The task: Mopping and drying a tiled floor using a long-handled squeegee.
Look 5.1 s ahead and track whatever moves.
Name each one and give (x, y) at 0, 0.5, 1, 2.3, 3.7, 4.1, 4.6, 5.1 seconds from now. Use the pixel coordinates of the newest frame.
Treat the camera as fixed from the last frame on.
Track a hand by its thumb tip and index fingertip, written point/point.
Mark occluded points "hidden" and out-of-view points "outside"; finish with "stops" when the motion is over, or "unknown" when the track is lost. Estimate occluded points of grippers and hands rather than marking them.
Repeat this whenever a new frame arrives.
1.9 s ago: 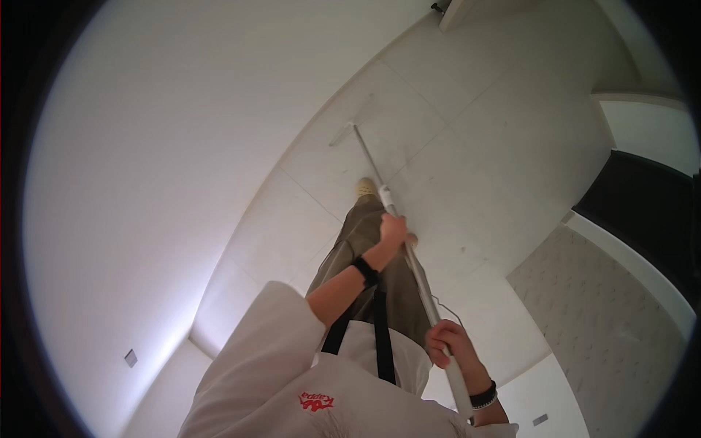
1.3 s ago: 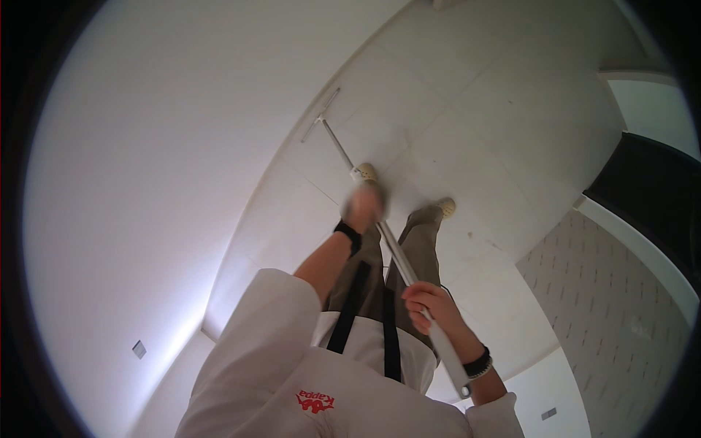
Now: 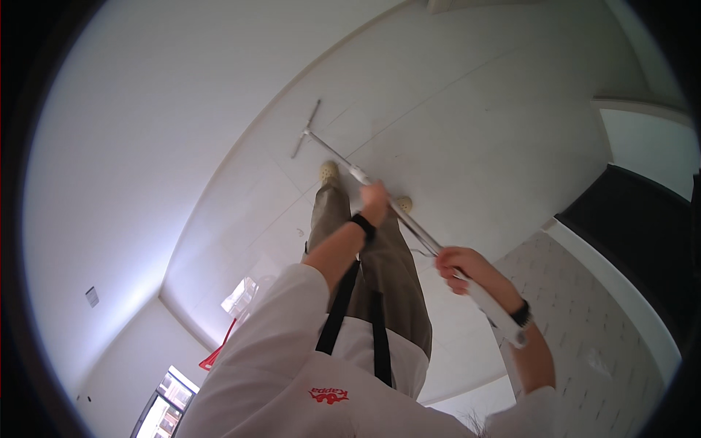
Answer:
long-handled white floor squeegee: (389, 199) (419, 204) (362, 174) (284, 175) (430, 182) (454, 156) (316, 194) (416, 202)
left hand: (383, 184)/(382, 189) (429, 203)/(422, 208) (355, 145)/(354, 152) (318, 170)/(318, 175) (445, 185)/(445, 190) (471, 154)/(471, 161) (324, 190)/(316, 194) (455, 208)/(424, 210)
right hand: (446, 266)/(443, 269) (498, 306)/(503, 311) (388, 225)/(390, 227) (318, 251)/(316, 249) (530, 262)/(533, 265) (573, 236)/(577, 241) (357, 218)/(351, 222) (511, 256)/(519, 260)

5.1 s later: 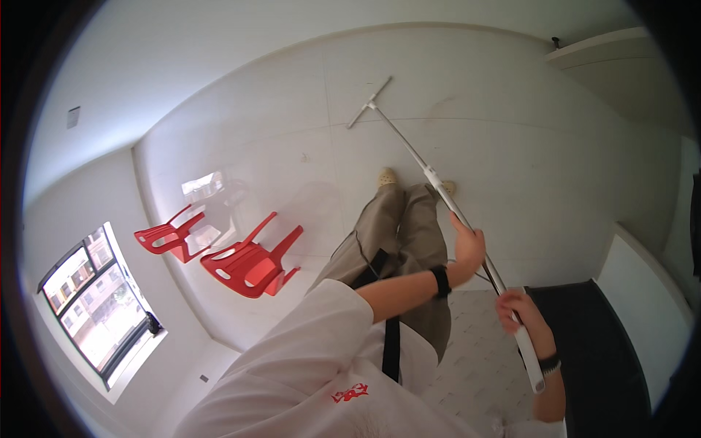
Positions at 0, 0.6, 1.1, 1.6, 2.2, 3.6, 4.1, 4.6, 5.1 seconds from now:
long-handled white floor squeegee: (448, 199) (384, 159) (465, 188) (550, 225) (509, 210) (544, 238) (601, 235) (642, 265) (591, 295)
left hand: (473, 228)/(445, 211) (399, 167)/(388, 160) (482, 205)/(479, 207) (552, 248)/(543, 238) (501, 223)/(497, 224) (544, 255)/(540, 258) (558, 174)/(553, 176) unknown
right hand: (500, 300)/(505, 308) (423, 234)/(414, 234) (522, 292)/(512, 294) (573, 344)/(566, 348) (537, 308)/(531, 309) (584, 329)/(581, 332) (598, 320)/(599, 321) (612, 321)/(615, 320) (563, 323)/(571, 322)

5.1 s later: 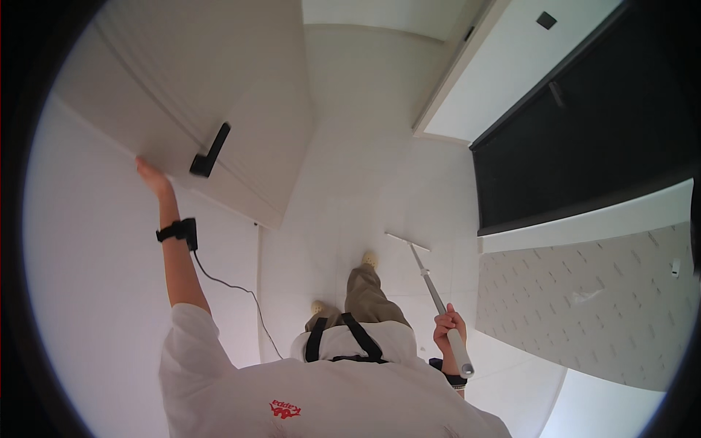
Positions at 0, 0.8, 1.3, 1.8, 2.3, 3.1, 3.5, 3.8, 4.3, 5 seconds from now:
long-handled white floor squeegee: (430, 286) (403, 288) (401, 296) (428, 281) (463, 314) (464, 319) (456, 321) (446, 326) (398, 315) (287, 226)
beige door with black handle: (214, 93) (166, 68) (184, 36) (183, 60) (202, 43) (267, 44) (405, 79) (424, 74) (401, 67) (401, 67)
left hand: (142, 170)/(141, 164) (139, 227)/(138, 223) (156, 258)/(158, 243) (134, 257)/(133, 244) (121, 248)/(121, 238) (339, 257)/(335, 249) (417, 239)/(428, 217) (437, 213)/(444, 193) (283, 289)/(280, 288) (230, 325)/(233, 324)
right hand: (447, 314)/(448, 307) (435, 291)/(433, 287) (410, 287)/(411, 281) (436, 279)/(436, 274) (464, 303)/(462, 300) (481, 311)/(481, 309) (473, 314)/(473, 312) (466, 327)/(468, 326) (428, 318)/(426, 319) (313, 225)/(313, 228)

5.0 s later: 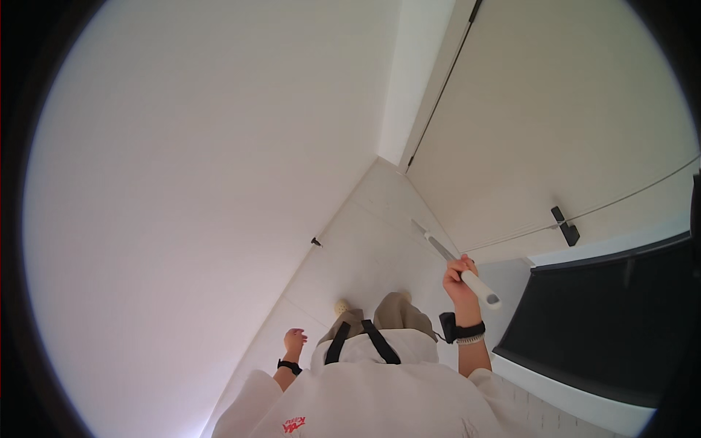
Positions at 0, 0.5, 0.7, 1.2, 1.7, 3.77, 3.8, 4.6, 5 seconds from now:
long-handled white floor squeegee: (440, 249) (401, 188) (402, 192) (409, 198) (400, 202) (412, 189) (411, 190) (393, 241) (399, 217)
left hand: (299, 331)/(302, 331) (363, 221)/(383, 227) (365, 210)/(383, 214) (402, 237)/(399, 243) (397, 243)/(395, 250) (422, 209)/(425, 211) (423, 206)/(426, 208) (413, 286)/(415, 287) (407, 239)/(410, 237)
right hand: (467, 255)/(467, 258) (386, 193)/(381, 191) (377, 210)/(369, 205) (390, 220)/(390, 223) (389, 218)/(389, 222) (405, 200)/(407, 202) (406, 198)/(407, 200) (389, 248)/(391, 251) (396, 216)/(397, 219)

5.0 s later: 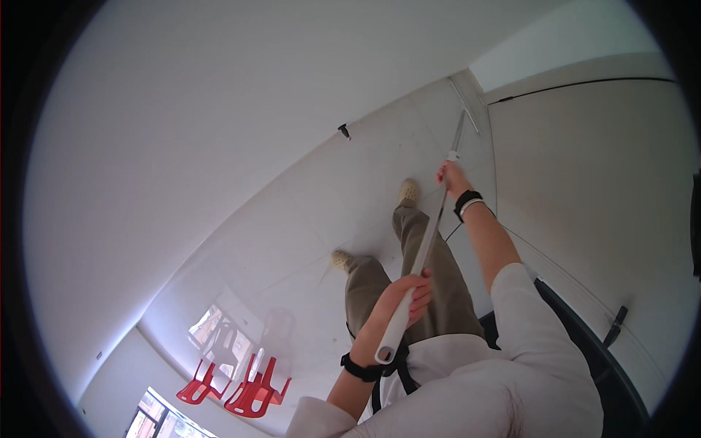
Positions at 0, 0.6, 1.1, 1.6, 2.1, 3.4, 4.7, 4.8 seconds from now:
long-handled white floor squeegee: (442, 192) (341, 310) (390, 256) (346, 302) (362, 289) (359, 308) (386, 319) (391, 292)
left hand: (424, 280)/(430, 276) (315, 414)/(320, 410) (366, 333)/(373, 328) (324, 409)/(329, 402) (359, 391)/(359, 389) (370, 418)/(369, 417) (382, 421)/(388, 420) (388, 402)/(396, 398)
right hand: (444, 163)/(443, 166) (341, 297)/(347, 298) (397, 210)/(398, 215) (345, 281)/(352, 280) (362, 253)/(370, 251) (357, 299)/(361, 293) (384, 297)/(390, 295) (389, 268)/(393, 272)

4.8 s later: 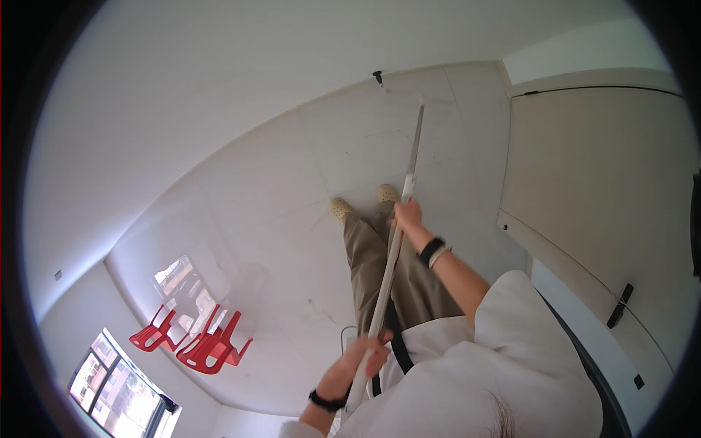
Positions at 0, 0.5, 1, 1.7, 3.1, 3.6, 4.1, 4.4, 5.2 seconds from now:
long-handled white floor squeegee: (401, 219) (424, 184) (407, 219) (413, 203) (376, 248) (471, 185) (402, 208) (359, 233) (455, 194)
left hand: (381, 346)/(392, 342) (405, 273)/(409, 259) (368, 334)/(374, 322) (383, 284)/(385, 275) (314, 359)/(310, 353) (446, 245)/(445, 246) (332, 307)/(357, 296) (268, 357)/(300, 343) (409, 243)/(431, 239)
right hand: (398, 203)/(399, 209) (415, 187)/(418, 183) (396, 214)/(395, 224) (405, 215)/(407, 212) (363, 251)/(367, 258) (464, 165)/(465, 169) (396, 198)/(395, 203) (348, 232)/(360, 234) (452, 179)/(450, 186)

